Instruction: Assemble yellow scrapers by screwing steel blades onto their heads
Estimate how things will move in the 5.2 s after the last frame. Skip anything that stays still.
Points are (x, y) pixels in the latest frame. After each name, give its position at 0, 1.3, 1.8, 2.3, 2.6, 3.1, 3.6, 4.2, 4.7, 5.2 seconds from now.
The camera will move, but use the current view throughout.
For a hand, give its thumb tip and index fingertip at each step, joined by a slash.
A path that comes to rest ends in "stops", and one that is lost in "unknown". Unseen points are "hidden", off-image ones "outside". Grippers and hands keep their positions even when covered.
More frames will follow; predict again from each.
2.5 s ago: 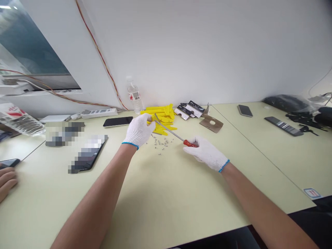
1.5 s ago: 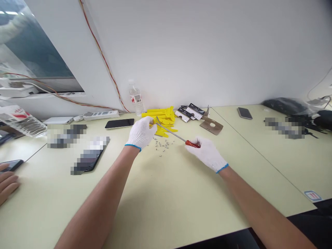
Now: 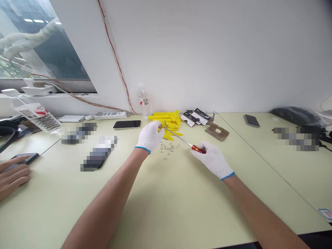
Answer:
red-handled screwdriver: (189, 145) (188, 148) (188, 149) (188, 148) (190, 144) (189, 146) (188, 145) (188, 145) (189, 146) (202, 137)
yellow scraper with blade: (162, 126) (161, 126) (162, 126) (162, 126) (161, 126) (162, 126) (162, 125) (161, 125) (163, 128) (153, 118)
left hand: (162, 128)/(162, 131) (161, 130)/(161, 131) (161, 131)/(162, 132) (160, 130)/(160, 131) (160, 129)/(160, 130) (161, 129)/(161, 130) (161, 128)/(162, 130) (161, 128)/(163, 130) (162, 130)/(165, 132) (155, 121)/(155, 121)
right hand: (192, 152)/(200, 154) (192, 151)/(194, 161) (192, 150)/(197, 160) (192, 148)/(195, 159) (193, 151)/(200, 153) (191, 151)/(194, 161) (192, 148)/(198, 156) (191, 149)/(198, 154) (192, 150)/(203, 157) (205, 143)/(211, 150)

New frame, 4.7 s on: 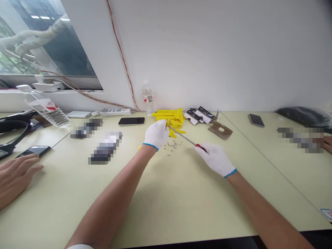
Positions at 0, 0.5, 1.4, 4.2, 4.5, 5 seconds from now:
red-handled screwdriver: (193, 143) (206, 135) (228, 147) stops
yellow scraper with blade: (167, 124) (158, 115) hidden (231, 111) (204, 118) (198, 120)
cardboard packaging sleeve: (220, 129) (220, 129) (220, 129) (183, 129) (181, 127) (183, 125)
left hand: (166, 127)/(169, 129) (160, 118)/(160, 118) unknown
right hand: (196, 147)/(206, 154) (208, 140)/(214, 148) (174, 146)/(174, 147) (229, 114)/(222, 119) (194, 120)/(195, 122) (186, 121)/(190, 129)

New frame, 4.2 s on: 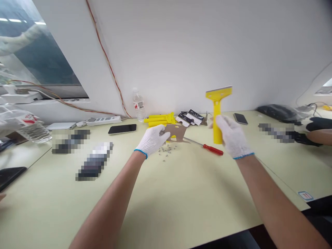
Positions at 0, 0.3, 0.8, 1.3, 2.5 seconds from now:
yellow scraper with blade: (217, 114) (195, 122) (189, 124) (187, 117) (178, 132)
cardboard packaging sleeve: (175, 133) (174, 131) (175, 129) (182, 125) (185, 122)
left hand: (170, 134)/(163, 137) (170, 134)/(163, 137) (172, 131)/(166, 135) (177, 131)/(181, 131) (181, 134)/(177, 141)
right hand: (216, 117)/(211, 121) (185, 125)/(187, 126) (178, 126)/(183, 133) (178, 120)/(188, 131) (188, 127)/(185, 127)

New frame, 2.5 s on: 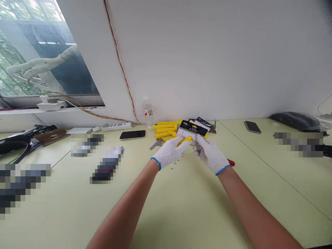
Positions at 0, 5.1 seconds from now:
yellow scraper with blade: (187, 140) (230, 145)
cardboard packaging sleeve: (193, 130) (246, 144)
right hand: (197, 135)/(193, 135) (188, 140)/(192, 139)

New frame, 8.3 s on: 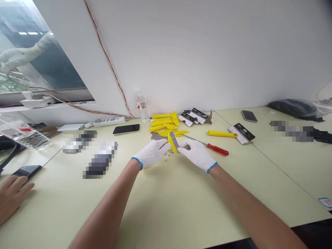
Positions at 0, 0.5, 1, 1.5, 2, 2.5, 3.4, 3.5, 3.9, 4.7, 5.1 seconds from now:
yellow scraper handle: (169, 142) (170, 143) (171, 143) (170, 144) (171, 144) (171, 145) (172, 143) (172, 142) (171, 143) (156, 136) (155, 135)
steel blade: (175, 141) (175, 141) (175, 141) (175, 143) (175, 142) (175, 142) (177, 140) (177, 139) (177, 140) (162, 133) (161, 133)
left hand: (169, 145)/(162, 151) (171, 145)/(164, 153) (171, 145)/(164, 153) (171, 145)/(166, 154) (171, 146)/(167, 156) (172, 146)/(169, 156) (172, 147)/(168, 154) (171, 147)/(167, 154) (171, 145)/(167, 154) (158, 138)/(157, 147) (158, 138)/(155, 147)

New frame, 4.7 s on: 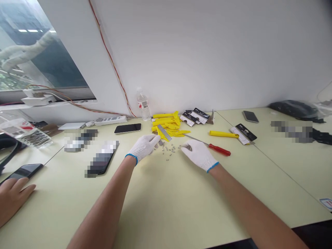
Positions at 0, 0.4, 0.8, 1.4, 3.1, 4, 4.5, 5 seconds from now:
yellow scraper handle: (158, 136) (157, 135) (155, 133) (155, 134) (169, 142) (168, 142) (151, 135) (151, 134)
steel blade: (164, 133) (164, 133) (161, 133) (161, 133) (174, 139) (173, 139) (157, 130) (157, 131)
left hand: (161, 137)/(159, 147) (160, 138)/(157, 147) (157, 137)/(154, 146) (157, 137)/(154, 146) (169, 145)/(165, 152) (168, 145)/(164, 153) (154, 137)/(152, 144) (154, 137)/(152, 144)
right hand: (184, 149)/(184, 151) (179, 149)/(180, 151) (174, 151)/(175, 151) unknown

